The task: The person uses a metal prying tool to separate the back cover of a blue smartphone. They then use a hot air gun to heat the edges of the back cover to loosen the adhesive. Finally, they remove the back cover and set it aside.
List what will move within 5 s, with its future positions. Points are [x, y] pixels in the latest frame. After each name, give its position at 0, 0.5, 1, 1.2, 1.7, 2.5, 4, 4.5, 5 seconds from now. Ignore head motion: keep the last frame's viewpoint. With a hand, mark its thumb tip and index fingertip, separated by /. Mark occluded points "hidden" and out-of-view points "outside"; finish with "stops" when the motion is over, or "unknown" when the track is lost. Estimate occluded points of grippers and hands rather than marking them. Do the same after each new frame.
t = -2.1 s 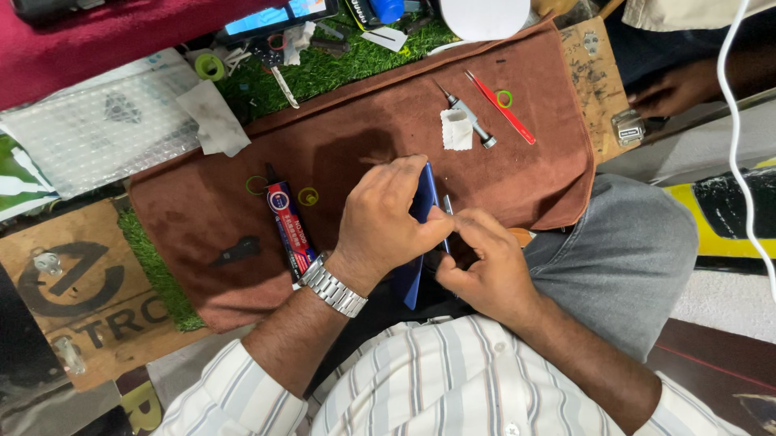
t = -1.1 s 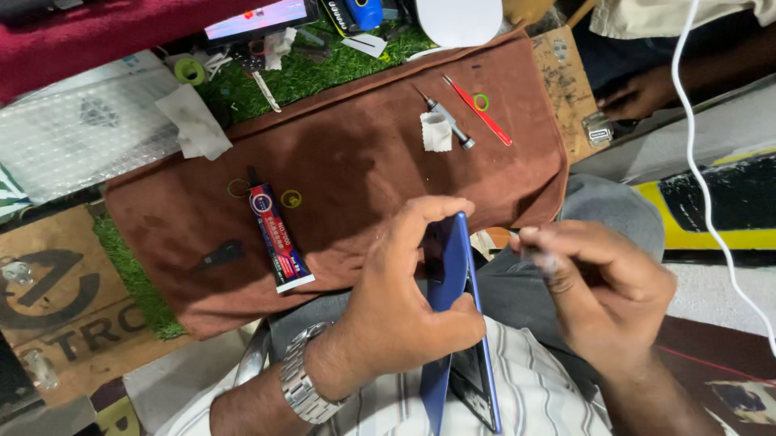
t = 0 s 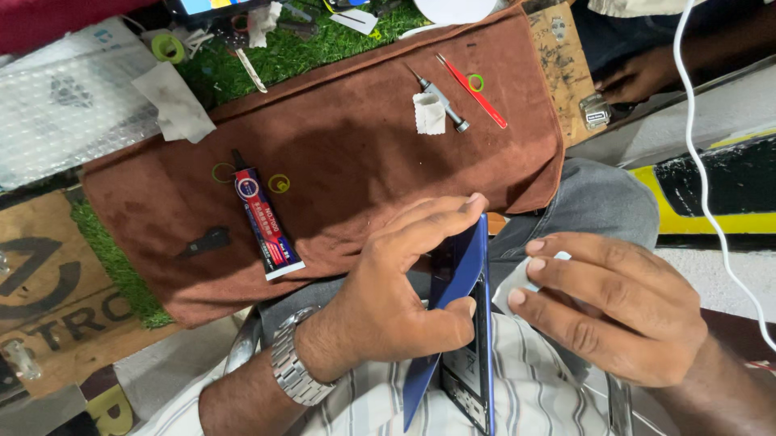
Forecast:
blue smartphone body: [474, 332] [475, 331] [476, 328] [477, 326] [476, 324] [466, 330] [484, 342] stops
thin metal prying blade: [519, 283] [498, 286] [509, 277] [492, 281] [488, 272] [527, 250] [513, 268] stops
left hand: [461, 310]/[479, 209] [464, 310]/[483, 206] [467, 307]/[479, 210] [466, 307]/[481, 203] [465, 301]/[473, 208] [466, 289]/[482, 205] [471, 312]/[509, 218] [473, 314]/[505, 221] [466, 311]/[503, 224]
right hand: [515, 308]/[519, 287] [509, 309]/[509, 288] [524, 296]/[521, 271] [507, 303]/[506, 277] [498, 293]/[499, 268] [560, 238]/[545, 236] [521, 288]/[516, 268] [523, 290]/[513, 269] [530, 288]/[520, 263]

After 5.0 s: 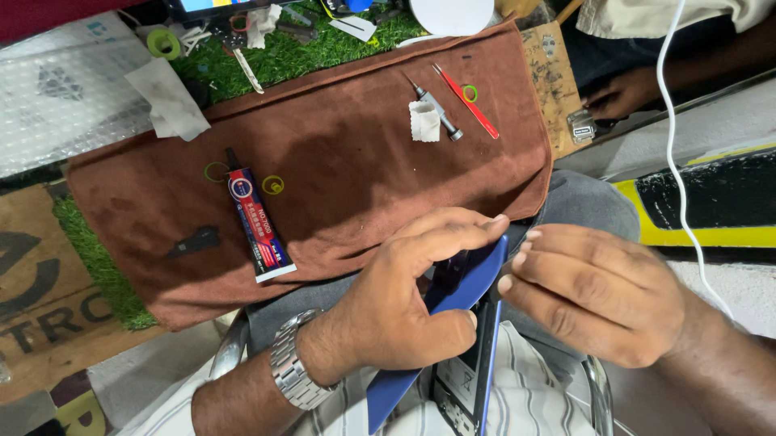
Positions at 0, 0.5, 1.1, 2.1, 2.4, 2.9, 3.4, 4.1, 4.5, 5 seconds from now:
blue smartphone body: [479, 348] [477, 346] [482, 351] [480, 347] [478, 339] [472, 335] [452, 320] [438, 305] [428, 296] [429, 293]
blue phone back cover: [435, 331] [433, 333] [438, 336] [431, 335] [432, 328] [426, 321] [400, 297] [391, 286] stops
thin metal prying blade: [506, 272] [506, 261] [512, 276] [514, 261] [512, 256] [506, 235] [486, 187] [463, 133] stops
left hand: [459, 316]/[496, 231] [464, 310]/[494, 229] [475, 319]/[480, 231] [461, 311]/[477, 249] [460, 303]/[473, 243] [453, 293]/[468, 237] [423, 278]/[449, 225] [411, 257]/[431, 211] [402, 250]/[422, 209] [405, 250]/[421, 209]
right hand: [521, 294]/[512, 269] [528, 284]/[516, 262] [532, 297]/[519, 270] [523, 281]/[521, 260] [519, 273]/[522, 256] [523, 264]/[513, 241] [470, 153]/[469, 139] [370, 241]/[376, 233] [364, 240]/[368, 232] [372, 241]/[371, 232]

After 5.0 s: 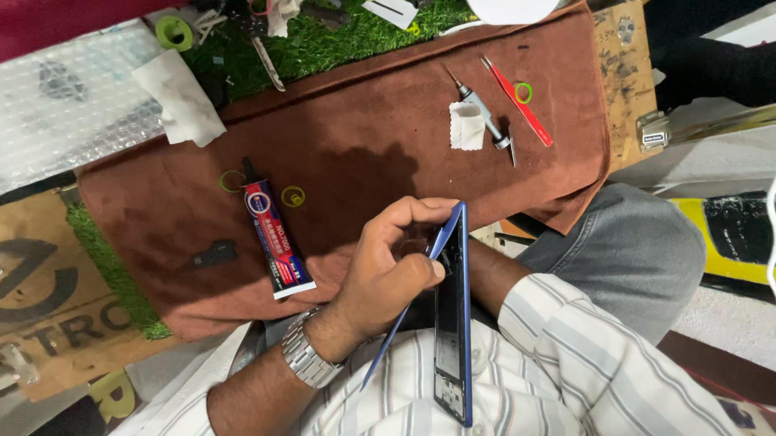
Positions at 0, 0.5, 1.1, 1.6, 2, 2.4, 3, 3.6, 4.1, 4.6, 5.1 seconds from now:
blue smartphone body: [453, 315] [464, 333] [472, 356] [474, 357] [481, 362] [496, 355] [530, 364] [555, 349] [519, 342] [521, 326] [540, 320]
blue phone back cover: [412, 298] [418, 316] [408, 333] [392, 323] [404, 325] [405, 352] [401, 355] [392, 338] [394, 329] [421, 308] [461, 312]
thin metal prying blade: [508, 142] [508, 142] [514, 140] [579, 281] [544, 302] [513, 322] [524, 338] [523, 315] [509, 309] [527, 295] hidden
left hand: [431, 267]/[452, 220] [450, 284]/[457, 231] [448, 307]/[481, 229] [440, 300]/[478, 232] [449, 300]/[492, 234] [464, 308]/[477, 239] [464, 302]/[469, 272] [464, 284]/[485, 251] [461, 264]/[462, 246] [473, 261]/[487, 215] [479, 287]/[487, 199]
right hand: [395, 234]/[395, 223] [407, 245]/[402, 235] [513, 140]/[524, 126] [567, 237]/[567, 212] [493, 314]/[487, 213] [463, 308]/[466, 229] [489, 322]/[476, 248] [501, 308]/[475, 242] [482, 298]/[472, 232] [490, 280]/[486, 215] [517, 256]/[495, 207]

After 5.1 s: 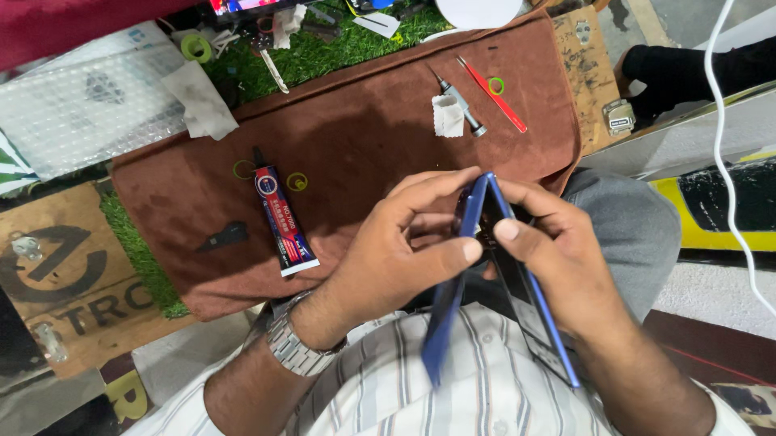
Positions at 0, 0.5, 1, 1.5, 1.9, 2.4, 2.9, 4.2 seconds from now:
blue smartphone body: [527, 283] [551, 279] [561, 284] [578, 284] [608, 268] [588, 247] [576, 261] [561, 263]
blue phone back cover: [453, 279] [470, 284] [453, 264] [444, 267] [482, 285] [523, 136] [427, 106] [405, 151]
left hand: [468, 251]/[471, 177] [497, 234]/[500, 165] [477, 192]/[493, 166] [473, 197]/[493, 175] [508, 188]/[507, 196] [456, 202]/[435, 154] [443, 171]/[461, 220] [446, 182]/[439, 246]
right hand: [502, 226]/[481, 189] [545, 202]/[495, 199] [557, 177]/[496, 206] [551, 185]/[499, 221] [559, 183]/[513, 228] [570, 147]/[494, 176] [563, 160]/[477, 188] [552, 174]/[477, 207]

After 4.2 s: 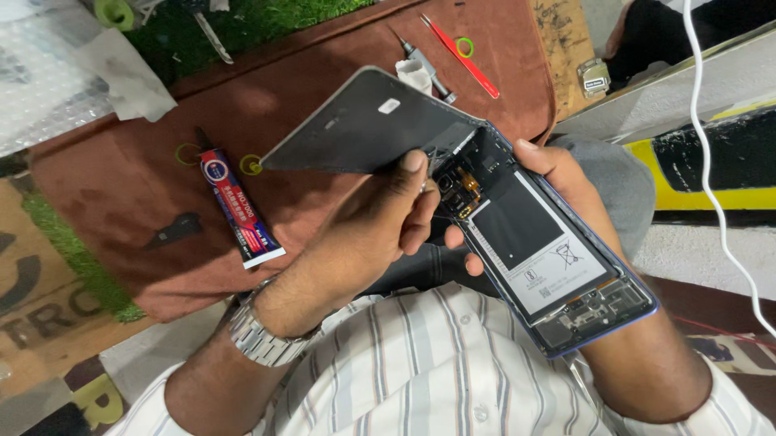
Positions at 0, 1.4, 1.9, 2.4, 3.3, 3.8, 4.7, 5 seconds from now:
blue smartphone body: [537, 239] [533, 230] [522, 235] [514, 244] [492, 247] [511, 247] [551, 224] [550, 215]
blue phone back cover: [370, 127] [406, 105] [479, 234] [470, 247] [452, 247] [359, 242] [341, 236] [355, 230]
left hand: [415, 159]/[413, 227] [296, 129]/[320, 168] [344, 124]/[320, 82] [339, 121]/[336, 105] [363, 141]/[309, 46] [405, 227]/[445, 151] [371, 203]/[434, 187] [378, 201]/[427, 177]
right hand: [527, 144]/[450, 184] [524, 140]/[460, 169] [513, 158]/[468, 188] [500, 174]/[465, 187] [482, 183]/[452, 161] [474, 195]/[439, 176] [504, 193]/[455, 200] [498, 191]/[461, 178]

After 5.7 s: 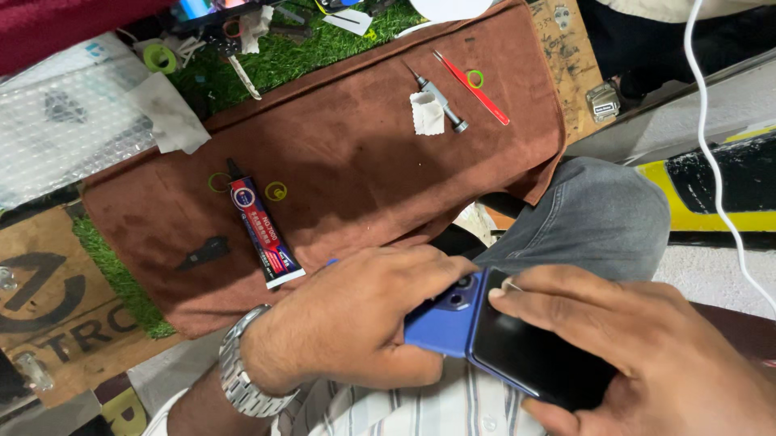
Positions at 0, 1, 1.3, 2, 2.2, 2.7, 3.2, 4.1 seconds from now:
blue smartphone body: [580, 357] [590, 336] [712, 251] [409, 155] [366, 174] [362, 167] [354, 180] [354, 180]
blue phone back cover: [400, 305] [402, 309] [329, 257] [385, 204] [399, 206] [397, 202] [397, 211] [398, 217]
left hand: [434, 357]/[474, 276] [434, 357]/[461, 301] [369, 261]/[396, 228] [308, 140]/[425, 133] [322, 142]/[436, 138] [335, 157]/[432, 140] [356, 171]/[415, 116] [359, 171]/[417, 127]
right hand: [537, 404]/[503, 296] [561, 375]/[529, 282] [671, 255]/[645, 157] [437, 95]/[424, 114] [443, 124]/[464, 105] [450, 120]/[470, 94] [472, 86]/[445, 102] [467, 130]/[450, 139]

